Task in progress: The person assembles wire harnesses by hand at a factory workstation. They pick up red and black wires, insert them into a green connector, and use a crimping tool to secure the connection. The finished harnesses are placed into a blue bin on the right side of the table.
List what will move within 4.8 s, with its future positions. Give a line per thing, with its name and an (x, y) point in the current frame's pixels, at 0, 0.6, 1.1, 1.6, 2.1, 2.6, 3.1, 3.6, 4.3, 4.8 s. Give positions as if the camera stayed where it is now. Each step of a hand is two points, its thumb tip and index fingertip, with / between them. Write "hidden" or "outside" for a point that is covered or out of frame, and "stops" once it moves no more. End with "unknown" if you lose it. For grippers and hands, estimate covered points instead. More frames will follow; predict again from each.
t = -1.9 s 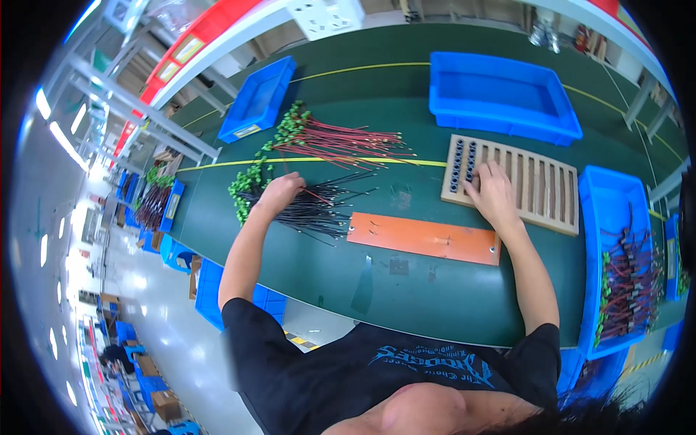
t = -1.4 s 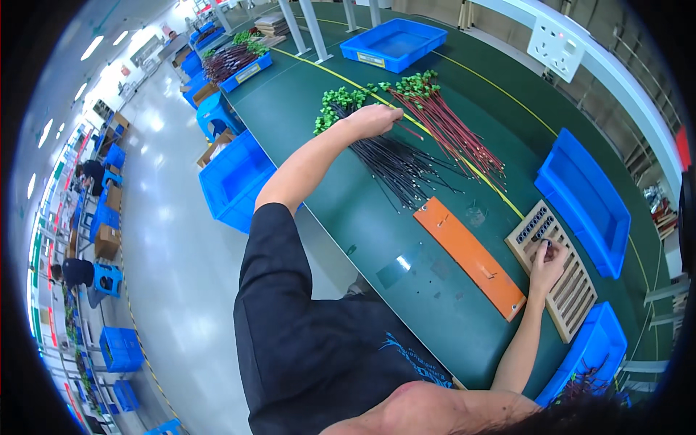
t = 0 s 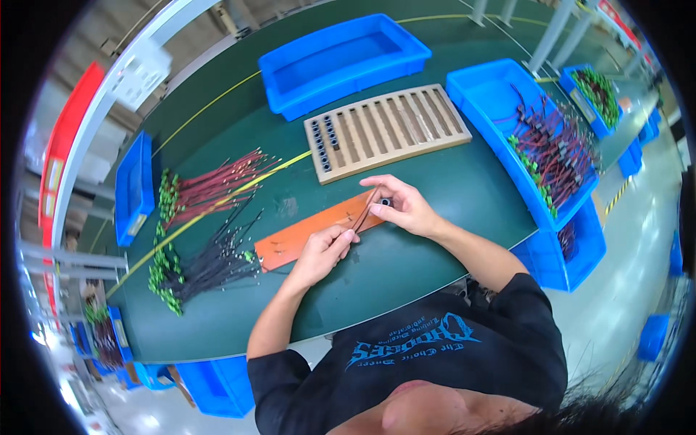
red and black wire pair with green connectors: (358, 225) (346, 237) (339, 239) (342, 240) (345, 238) (352, 229) (368, 204) (366, 195) (334, 218) (327, 222)
black ferrite ring: (386, 203) (375, 214) (376, 204) (373, 208) (358, 224) (359, 219) (373, 199) (356, 201) (325, 225) (314, 229)
left hand: (350, 233)/(355, 243) (346, 242)/(350, 240) (343, 242)/(344, 240) (348, 243)/(348, 240) (347, 246)/(349, 244) (338, 245)/(341, 248) (341, 247)/(346, 255) (316, 257)/(311, 237) (279, 252)/(279, 241) (266, 250)/(265, 243)
right hand: (372, 209)/(361, 185) (371, 210)/(356, 209) (376, 194)/(368, 191) (379, 191)/(377, 197) (366, 219)/(352, 210) (366, 205)/(346, 209) (370, 198)/(353, 202) (362, 193)/(348, 196) (327, 220)/(315, 217) (316, 223)/(306, 223)

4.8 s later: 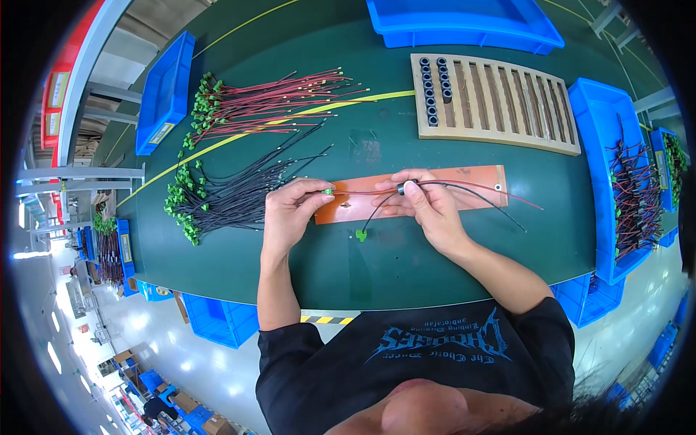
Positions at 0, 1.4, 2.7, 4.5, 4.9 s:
black ferrite ring: (402, 189) (399, 191) (402, 192) (431, 181) (432, 180)
left hand: (328, 195)/(329, 186) (332, 213)/(333, 201) (342, 209)/(338, 190) (398, 170)/(397, 160) (404, 181)/(401, 173)
right hand: (408, 184)/(393, 179) (407, 188)/(391, 183) (406, 186)/(393, 188) (438, 182)/(437, 175) (440, 180)/(446, 175)

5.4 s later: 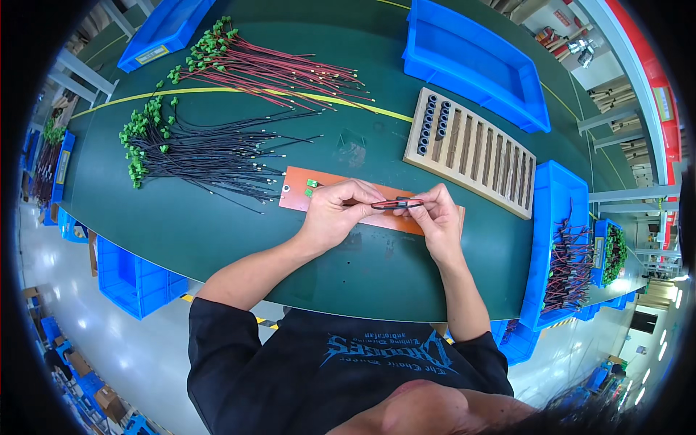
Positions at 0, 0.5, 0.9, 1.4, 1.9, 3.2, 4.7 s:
black ferrite ring: (401, 203) (400, 203) (398, 205) (400, 203) (397, 205) (388, 209) (402, 208)
left hand: (372, 207)/(372, 207) (384, 211)/(386, 205) (370, 205)/(372, 205) (367, 205)/(370, 208) (376, 213)/(368, 212) (376, 215)/(379, 216) (403, 212)/(406, 211)
right hand: (413, 203)/(420, 202) (410, 204)/(417, 202) (409, 204)/(416, 203) (407, 209)/(412, 202) (406, 209)/(412, 203) (407, 211)/(406, 202) (427, 206)/(421, 203)

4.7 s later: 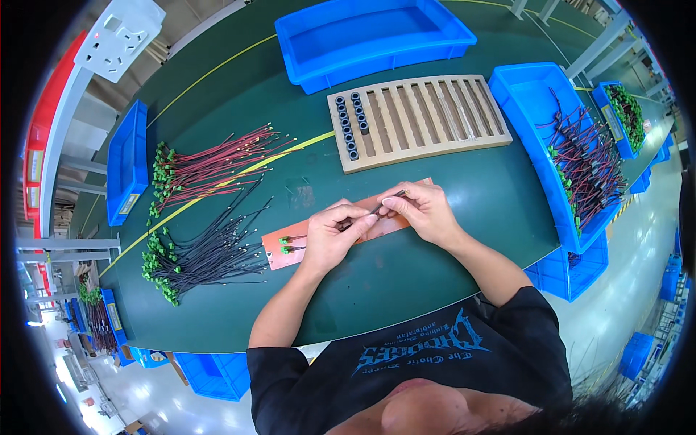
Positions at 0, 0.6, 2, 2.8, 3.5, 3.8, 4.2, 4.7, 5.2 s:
red and black wire pair with green connectors: (364, 216) (352, 215) (351, 224) (357, 222) (359, 222) stops
left hand: (370, 219)/(373, 216) (361, 215)/(365, 217) (358, 232)/(352, 217) (365, 227)/(359, 219) (394, 212)/(385, 214) (396, 209)/(387, 213) (396, 205)/(391, 210) (360, 211)/(365, 199) (361, 220)/(363, 213)
right hand: (386, 202)/(382, 201) (413, 184)/(397, 172) (386, 209)/(396, 208) (394, 203)/(403, 202) (399, 202)/(409, 202) (399, 202)/(410, 202) (401, 197)/(412, 198) stops

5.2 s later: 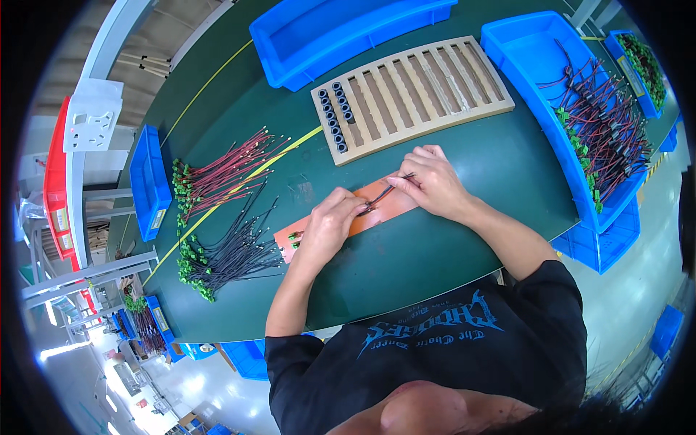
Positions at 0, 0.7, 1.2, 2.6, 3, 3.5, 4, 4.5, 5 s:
red and black wire pair with green connectors: (362, 210) (362, 209) (352, 209) (349, 187) (323, 175) (337, 171) (317, 171) (291, 178) (296, 178)
black ferrite ring: (367, 208) (366, 208) (355, 207) (358, 195) (333, 181) (344, 180) (324, 180) (291, 187) (299, 184)
left hand: (361, 210)/(363, 202) (365, 215)/(365, 201) (359, 212)/(358, 203) (336, 182)/(370, 186) (327, 193)/(347, 159) (343, 187)/(359, 166) (303, 192)/(321, 147) (286, 201)/(280, 182) (305, 202)/(291, 192)
right hand: (393, 183)/(407, 183) (392, 182)/(404, 182) (382, 183)/(386, 182) (299, 99)/(313, 136) (288, 131)/(272, 133) (303, 109)/(295, 114) (305, 128)/(293, 114) (308, 194)/(288, 170) (313, 198)/(288, 177)

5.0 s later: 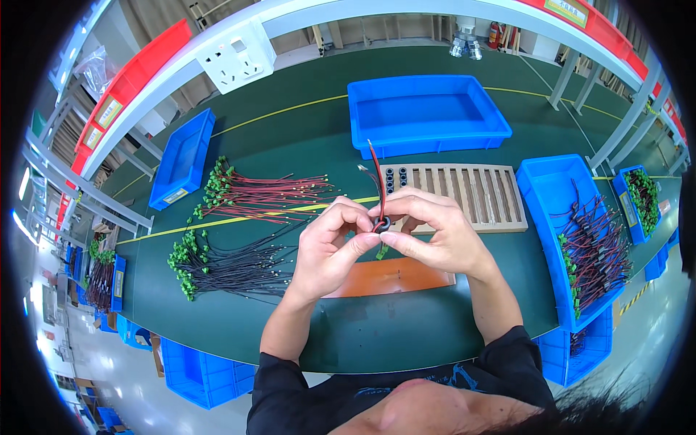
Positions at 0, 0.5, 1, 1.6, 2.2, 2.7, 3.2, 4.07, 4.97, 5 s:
red and black wire pair with green connectors: (382, 219) (380, 219) (383, 218) (379, 209) (384, 206) (380, 202) (382, 208) (382, 206) (384, 199) (384, 196)
black ferrite ring: (382, 224) (379, 225) (382, 224) (377, 214) (382, 211) (377, 206) (377, 213) (379, 212) (381, 202) (380, 200)
left hand: (376, 240)/(370, 228) (373, 241)/(350, 214) (372, 237)/(347, 210) (372, 234)/(351, 202) (374, 232)/(347, 198) (370, 223)/(361, 196) (369, 220)/(367, 204) (373, 221)/(364, 210) (376, 221)/(376, 210) (376, 221)/(376, 208)
right hand: (389, 238)/(378, 214) (385, 234)/(378, 215) (384, 232)/(380, 217) (388, 214)/(382, 195) (387, 225)/(383, 196) (387, 206)/(384, 194) (397, 207)/(398, 196) (391, 202)/(384, 195) (390, 209)/(386, 189) (390, 209)/(385, 187)

